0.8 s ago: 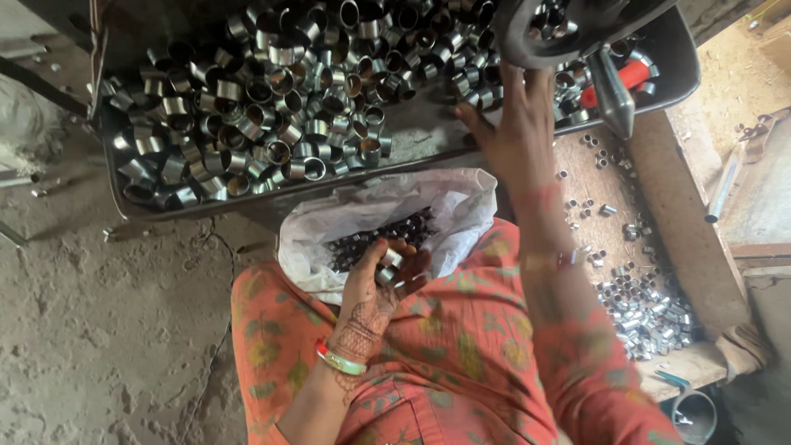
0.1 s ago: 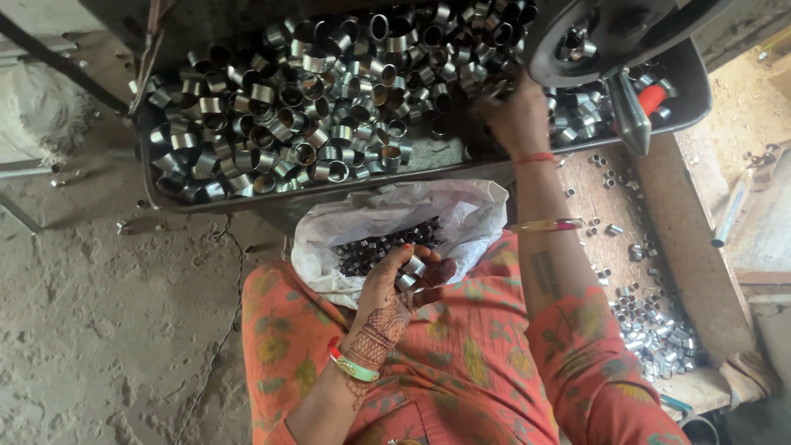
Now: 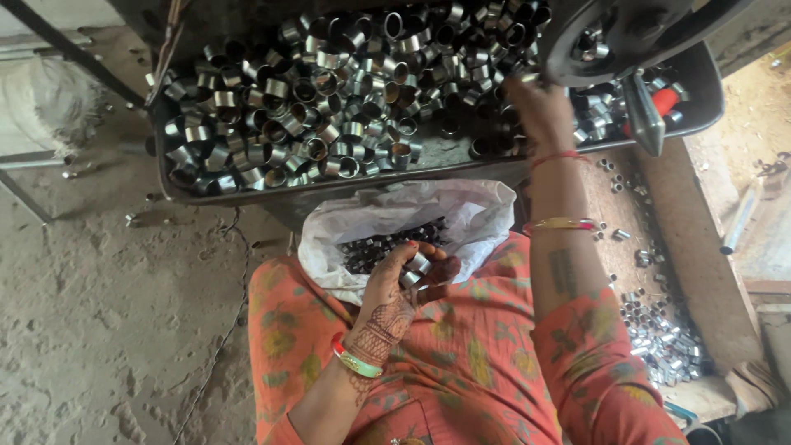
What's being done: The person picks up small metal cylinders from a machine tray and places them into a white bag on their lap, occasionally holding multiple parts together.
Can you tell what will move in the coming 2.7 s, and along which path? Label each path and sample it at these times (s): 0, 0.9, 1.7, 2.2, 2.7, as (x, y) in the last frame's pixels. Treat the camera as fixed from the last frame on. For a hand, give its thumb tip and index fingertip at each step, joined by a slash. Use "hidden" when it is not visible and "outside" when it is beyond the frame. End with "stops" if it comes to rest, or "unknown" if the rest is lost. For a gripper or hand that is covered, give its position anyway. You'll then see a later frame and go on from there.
handful of shiny metal cylinders: (414, 269) (414, 299) (464, 262) (452, 266) (451, 264)
few small metal cylinders: (524, 82) (458, 230) (473, 237) (460, 243) (454, 242)
left hand: (407, 245)/(428, 253) (414, 266)/(430, 246) (424, 266)/(421, 233) (375, 130)/(320, 56) (373, 67)/(350, 21)
right hand: (513, 77)/(523, 70) (442, 233)/(454, 210) (496, 222)/(463, 230) (482, 223)/(444, 244) (473, 222)/(439, 244)

